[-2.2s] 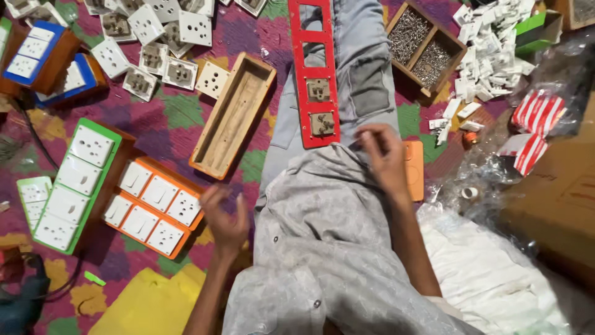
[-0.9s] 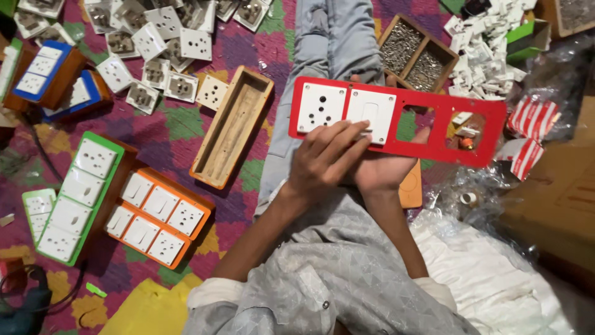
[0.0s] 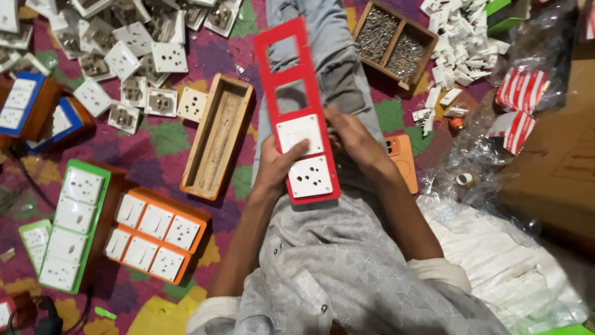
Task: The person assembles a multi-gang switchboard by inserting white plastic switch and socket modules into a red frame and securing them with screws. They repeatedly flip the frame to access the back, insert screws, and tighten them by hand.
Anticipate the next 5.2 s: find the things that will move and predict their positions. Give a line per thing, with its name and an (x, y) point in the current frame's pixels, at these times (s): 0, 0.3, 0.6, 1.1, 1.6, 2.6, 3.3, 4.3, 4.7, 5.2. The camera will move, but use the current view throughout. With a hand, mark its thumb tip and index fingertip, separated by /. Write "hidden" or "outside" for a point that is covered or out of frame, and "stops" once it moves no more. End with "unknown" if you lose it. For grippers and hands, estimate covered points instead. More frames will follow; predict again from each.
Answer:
red switchboard frame: (297, 112) (278, 89) (291, 88) (279, 89) (278, 89) (280, 91) (255, 101) (296, 168) (264, 103) (298, 117)
left hand: (311, 142)/(309, 130) (303, 128)/(304, 121) (312, 119)/(311, 115) (303, 113)/(302, 110) (303, 112)/(303, 110) (303, 110)/(303, 108) (275, 120)/(268, 107) (296, 202)/(305, 141) (243, 114)/(272, 74) (278, 112)/(309, 90)
right hand: (341, 103)/(311, 114) (379, 55)/(378, 50) (383, 52)/(383, 47) (389, 47)/(389, 40) (382, 50)/(378, 41) (325, 119)/(330, 104) (328, 129)/(322, 132) (389, 107)/(370, 125) (402, 58)/(402, 45) (398, 65)/(401, 56)

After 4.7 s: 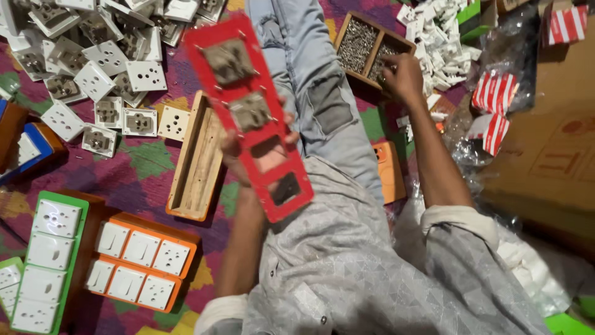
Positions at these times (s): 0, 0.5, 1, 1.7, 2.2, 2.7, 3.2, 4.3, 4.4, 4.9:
red switchboard frame: (251, 121) (285, 131) stops
left hand: (231, 134)/(258, 91) (264, 127)/(295, 103) (266, 125)/(298, 103) (270, 123)/(297, 103) (271, 123)/(293, 107) stops
right hand: (382, 66)/(381, 54) (378, 72)/(380, 63) (380, 71)/(382, 64) (335, 88)/(338, 83) (304, 99)/(303, 94) (310, 98)/(308, 89) (302, 102)/(299, 93) (301, 101)/(299, 94) (301, 101)/(300, 94) (303, 112)/(299, 101)

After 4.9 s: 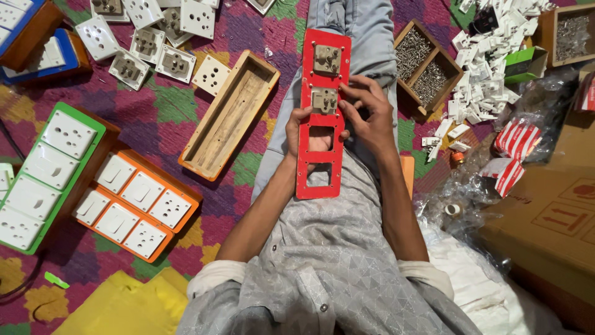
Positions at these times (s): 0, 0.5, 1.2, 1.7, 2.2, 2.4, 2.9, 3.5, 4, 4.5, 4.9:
red switchboard frame: (323, 115) (323, 115) (325, 118) (365, 105) (361, 116) (353, 108) (365, 116) (370, 116) (359, 112) (351, 116) (350, 118)
white switch module: (175, 63) (175, 63) (175, 63) (175, 63) (175, 63) (175, 63) (175, 63) (169, 55) (317, 89) (381, 118) (373, 122)
left hand: (306, 107)/(331, 93) (306, 107)/(329, 94) (287, 110)/(332, 86) (330, 129)/(324, 99) (349, 129)/(351, 126) (351, 118)/(353, 114) (349, 124)/(350, 120) (357, 132)/(357, 131) (346, 123)/(347, 116) (345, 127)/(345, 118) (341, 129)/(340, 117)
right hand: (342, 103)/(343, 91) (342, 106)/(347, 90) (356, 176)/(350, 125) (420, 153)/(397, 138) (434, 106)/(441, 100) (375, 95)/(383, 80) (202, 82)/(194, 52) (174, 63)/(169, 37) (325, 90)/(323, 69) (396, 113)/(399, 102) (361, 145)/(382, 104)

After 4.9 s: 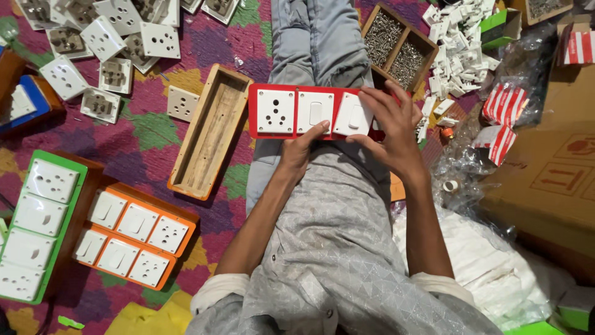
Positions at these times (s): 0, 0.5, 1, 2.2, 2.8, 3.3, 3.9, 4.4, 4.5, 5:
red switchboard frame: (332, 114) (328, 117) (328, 116) (330, 120) (339, 113) (332, 107) (329, 124) (327, 127) stops
white switch module: (354, 115) (352, 121) (350, 120) (355, 124) (357, 119) (349, 114) (355, 134) (355, 138) (355, 140) (357, 143)
left hand: (325, 126)/(322, 114) (326, 130)/(324, 119) (322, 129)/(318, 115) (327, 133)/(323, 117) (329, 127)/(326, 114) (338, 129)/(328, 102) (341, 149)/(336, 127) (342, 153)/(337, 127) (342, 154)/(337, 127) (346, 156)/(343, 131)
right hand: (347, 140)/(360, 96) (417, 59)/(417, 52) (380, 54)/(376, 46) (392, 89)/(391, 85) (360, 119)/(364, 114) (366, 97)/(370, 94) (377, 120)/(378, 118) (367, 127)/(371, 124) (364, 129)/(368, 126) (359, 127)/(364, 125)

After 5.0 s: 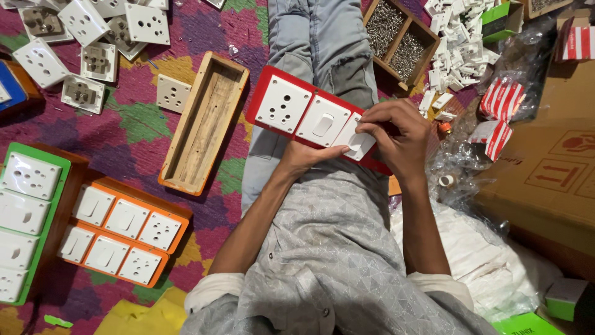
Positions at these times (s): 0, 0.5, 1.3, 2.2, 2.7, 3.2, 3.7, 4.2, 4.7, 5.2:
red switchboard frame: (326, 124) (340, 119) (337, 117) (336, 109) (340, 121) (341, 121) (338, 119) (339, 129) (354, 115) (301, 94)
white switch module: (356, 138) (363, 133) (359, 128) (358, 126) (360, 130) (361, 131) (359, 123) (366, 135) (342, 116) (303, 79)
left hand: (345, 151)/(341, 125) (351, 143)/(345, 107) (351, 143)/(346, 106) (349, 140)/(341, 105) (351, 143)/(344, 103) (351, 143)/(343, 105) (343, 141)/(338, 116) (331, 155)/(358, 116) (310, 162)/(315, 105) (288, 107)/(317, 94)
right hand: (360, 122)/(365, 120) (365, 114)/(368, 110) (357, 101)/(362, 96) (364, 99)/(359, 93) (363, 110)/(362, 101) (365, 111)/(366, 99) (397, 93)/(393, 118) (407, 90)/(407, 119) (506, 66)/(481, 65) (398, 71)/(395, 64)

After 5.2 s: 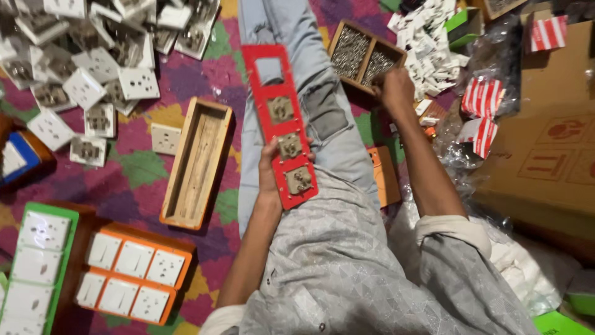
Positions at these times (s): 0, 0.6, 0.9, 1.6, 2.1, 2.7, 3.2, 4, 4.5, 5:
red switchboard frame: (281, 122) (282, 119) (283, 120) (284, 119) (287, 117) (287, 117) (285, 118) (280, 116) (241, 117) (233, 122)
white switch module: (280, 109) (283, 108) (283, 108) (284, 106) (286, 105) (287, 105) (284, 105) (278, 105) (239, 110) (230, 112)
left hand: (269, 136)/(296, 119) (271, 142)/(304, 120) (274, 143)/(304, 120) (275, 140)/(307, 122) (278, 140)/(304, 125) (278, 139)/(303, 129) (271, 134)/(299, 122) (266, 137)/(295, 119) (240, 149)/(262, 114) (235, 153)/(253, 113)
right hand: (376, 85)/(373, 79) (374, 86)/(377, 80) (372, 80)/(373, 69) (376, 66)/(378, 65) (314, 121)/(313, 114) (307, 120)/(306, 111) (305, 120)/(304, 112) (302, 127)/(303, 108) (342, 112)/(338, 106) (398, 100)/(395, 93)

